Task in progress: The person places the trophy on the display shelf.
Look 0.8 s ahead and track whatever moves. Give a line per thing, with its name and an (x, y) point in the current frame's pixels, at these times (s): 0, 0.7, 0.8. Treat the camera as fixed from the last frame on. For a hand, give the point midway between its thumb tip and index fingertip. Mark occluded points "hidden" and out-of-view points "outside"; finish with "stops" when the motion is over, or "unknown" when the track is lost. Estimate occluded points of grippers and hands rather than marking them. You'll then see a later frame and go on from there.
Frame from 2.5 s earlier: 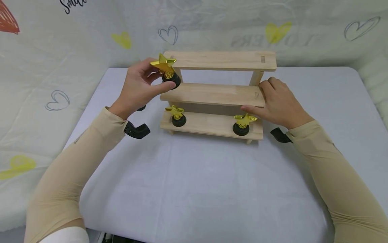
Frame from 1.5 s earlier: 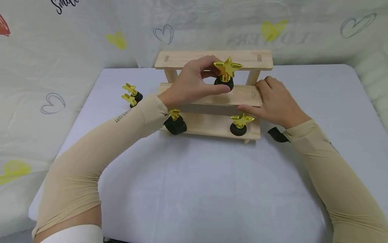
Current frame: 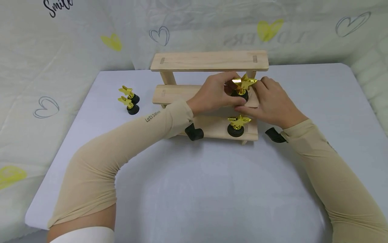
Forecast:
left hand: (249, 95) (245, 91) (240, 90)

